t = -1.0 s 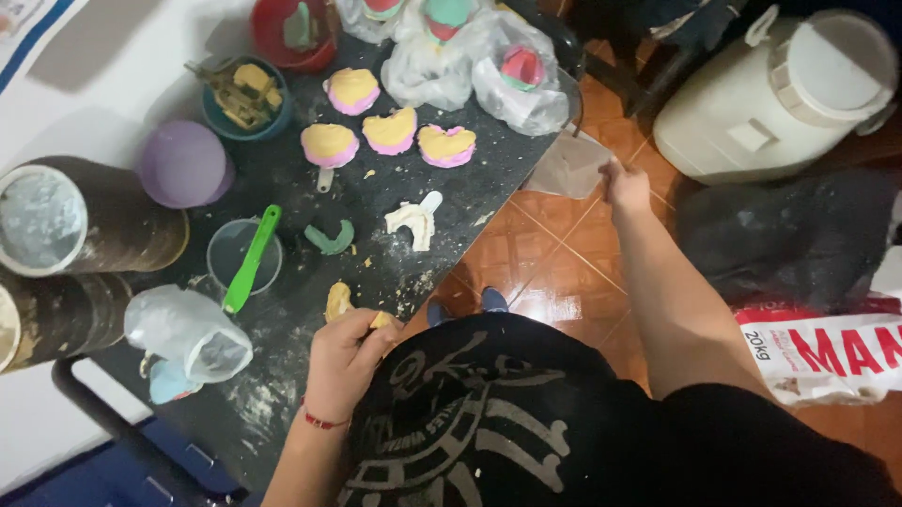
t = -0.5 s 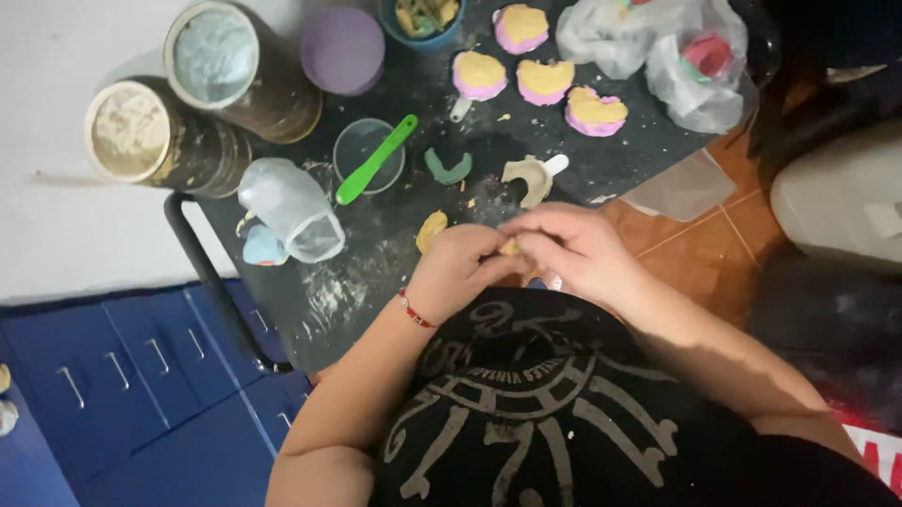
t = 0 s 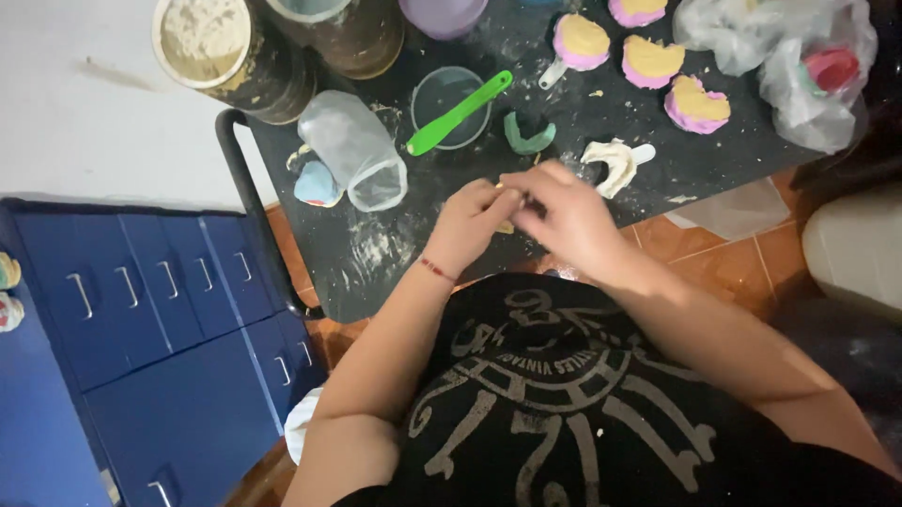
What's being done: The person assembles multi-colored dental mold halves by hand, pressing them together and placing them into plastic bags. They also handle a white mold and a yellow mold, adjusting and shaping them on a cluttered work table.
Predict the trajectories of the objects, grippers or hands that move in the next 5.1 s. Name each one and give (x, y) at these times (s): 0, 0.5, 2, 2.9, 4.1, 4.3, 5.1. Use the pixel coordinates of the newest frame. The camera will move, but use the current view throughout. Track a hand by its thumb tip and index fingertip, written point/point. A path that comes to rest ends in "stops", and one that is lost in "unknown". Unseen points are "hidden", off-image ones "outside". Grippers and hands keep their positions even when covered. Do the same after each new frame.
yellow dental mold: (503, 225) (500, 212) (554, 240) (563, 280) (557, 236) (553, 230) (528, 249)
small yellow plaster piece: (502, 187) hidden hidden (545, 207) stops
left hand: (516, 196)/(514, 208) (505, 213)/(498, 188) (573, 275)/(578, 205) (576, 304)/(615, 253) (561, 231)/(557, 225) (558, 233)/(549, 224) (533, 247)/(536, 235)
right hand: (509, 214)/(500, 181) (541, 223)/(539, 203) (551, 244)/(574, 260) (557, 278)/(539, 243) (579, 232)/(592, 275) (585, 219)/(594, 266) (586, 237)/(579, 275)

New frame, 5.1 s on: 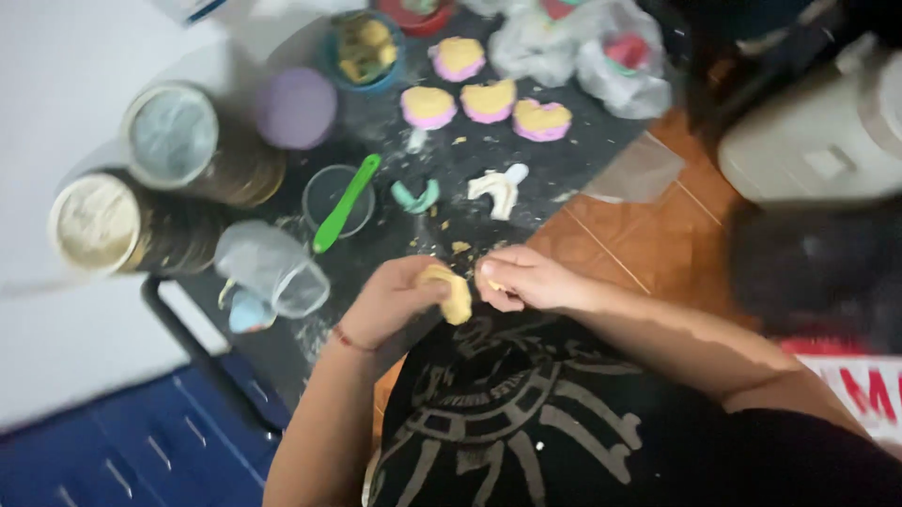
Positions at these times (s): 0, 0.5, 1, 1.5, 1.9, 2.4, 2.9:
yellow dental mold: (451, 292) (400, 279) (420, 269) (408, 264) hidden hidden hidden
left hand: (448, 290)/(449, 277) (395, 273)/(398, 270) (414, 270)/(406, 271) (413, 280)/(390, 270) outside outside outside
right hand: (481, 266)/(492, 299) (640, 198)/(635, 203) (678, 172)/(666, 161) (592, 217)/(607, 216) (432, 414)/(425, 401) outside outside

